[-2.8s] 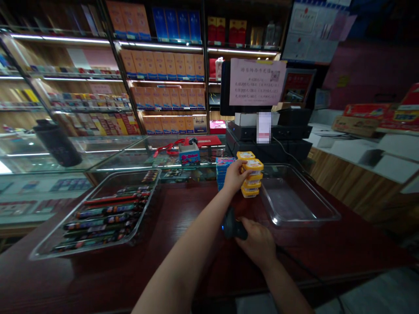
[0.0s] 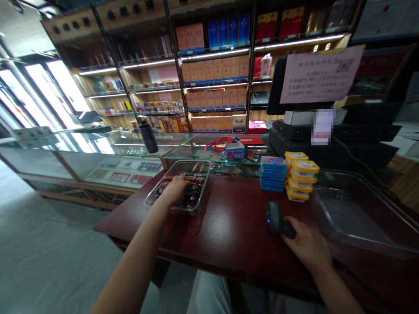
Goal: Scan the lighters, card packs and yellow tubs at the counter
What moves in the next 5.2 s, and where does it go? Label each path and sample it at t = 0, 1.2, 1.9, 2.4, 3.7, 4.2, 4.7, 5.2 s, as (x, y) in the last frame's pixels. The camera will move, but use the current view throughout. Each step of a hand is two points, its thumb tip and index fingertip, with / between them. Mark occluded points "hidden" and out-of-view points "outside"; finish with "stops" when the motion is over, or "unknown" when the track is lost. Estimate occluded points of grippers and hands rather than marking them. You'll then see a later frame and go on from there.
black handheld barcode scanner: (277, 221) (277, 214) (275, 215) (277, 215) (277, 221) (271, 215) (270, 215) (273, 221)
dark red stick lighter: (187, 183) (248, 188) (252, 195) (253, 195) (308, 193) (348, 220) (355, 237) (355, 237)
left hand: (182, 190)/(192, 185) (247, 195)/(240, 192) (247, 201)/(250, 191) (247, 200)/(248, 192) (290, 195)/(290, 187) (355, 221)/(355, 215) (337, 219)/(340, 211) (240, 183)/(243, 181)
right hand: (284, 229)/(285, 220) (276, 227)/(280, 218) (273, 228)/(276, 219) (274, 227)/(278, 223) (280, 226)/(279, 215) (284, 227)/(282, 213) (287, 229)/(282, 220) (280, 231)/(281, 220)

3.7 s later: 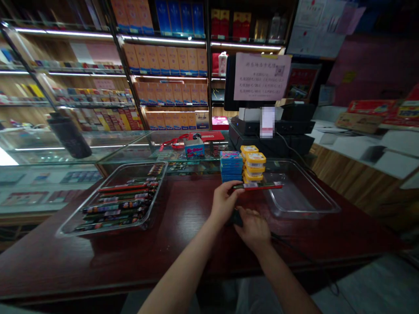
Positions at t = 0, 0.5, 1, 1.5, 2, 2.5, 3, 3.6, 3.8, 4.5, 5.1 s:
black handheld barcode scanner: (236, 217) (230, 212) (230, 212) (232, 218) (232, 218) (232, 217) (231, 218) (230, 214) (226, 216) (226, 215) (228, 211)
dark red stick lighter: (258, 186) (288, 202) (292, 214) stops
orange and black stick lighter: hidden hidden hidden hidden (132, 192) (182, 173) (205, 189) (203, 189) (202, 190) (203, 189) (226, 182)
left hand: (243, 191)/(243, 183) (291, 203)/(291, 197) (279, 205)/(281, 197) (195, 187)/(199, 184) (138, 193)/(145, 189) (177, 175)/(174, 170) (201, 197)/(194, 194) (193, 194)/(189, 201) (190, 193)/(187, 202) (190, 193)/(188, 201) (222, 191)/(214, 189)
right hand: (238, 221)/(237, 210) (241, 221)/(239, 208) (244, 222)/(240, 215) (238, 226)/(239, 214) (239, 226)/(239, 215) (239, 225)/(239, 215) (239, 226)/(238, 215) (225, 230)/(229, 223) (220, 232)/(225, 227) (227, 225)/(229, 216) (236, 221)/(235, 207)

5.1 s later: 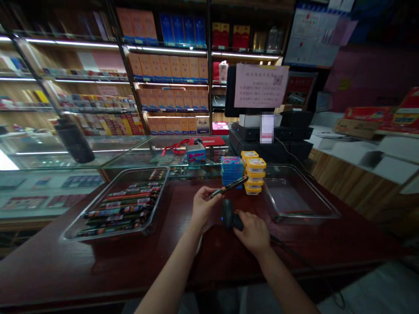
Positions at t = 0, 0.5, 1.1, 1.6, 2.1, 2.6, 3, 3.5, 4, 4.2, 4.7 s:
black handheld barcode scanner: (230, 216) (230, 214) (228, 212) (238, 225) (232, 220) (233, 220) (232, 219) (232, 220) (224, 220) (221, 222) (220, 223)
orange and black stick lighter: (228, 187) (286, 196) (288, 205) stops
dark patterned stick lighter: hidden hidden hidden hidden hidden (132, 193) (193, 186) (206, 194) (203, 195) stops
left hand: (224, 196)/(216, 194) (286, 201)/(285, 195) (279, 200)/(287, 195) (245, 204)/(250, 198) (146, 207)/(155, 198) (140, 198)/(145, 190) (192, 193)/(185, 192) (193, 196)/(196, 203) (193, 200)/(198, 201) stops
right hand: (238, 226)/(237, 212) (240, 224)/(238, 211) (242, 224)/(239, 214) (238, 227)/(239, 218) (239, 228)/(238, 218) (238, 228)/(238, 217) (239, 227)/(238, 216) (238, 228)/(238, 216) (223, 234)/(225, 223) (219, 237)/(222, 230) (219, 238)/(221, 230)

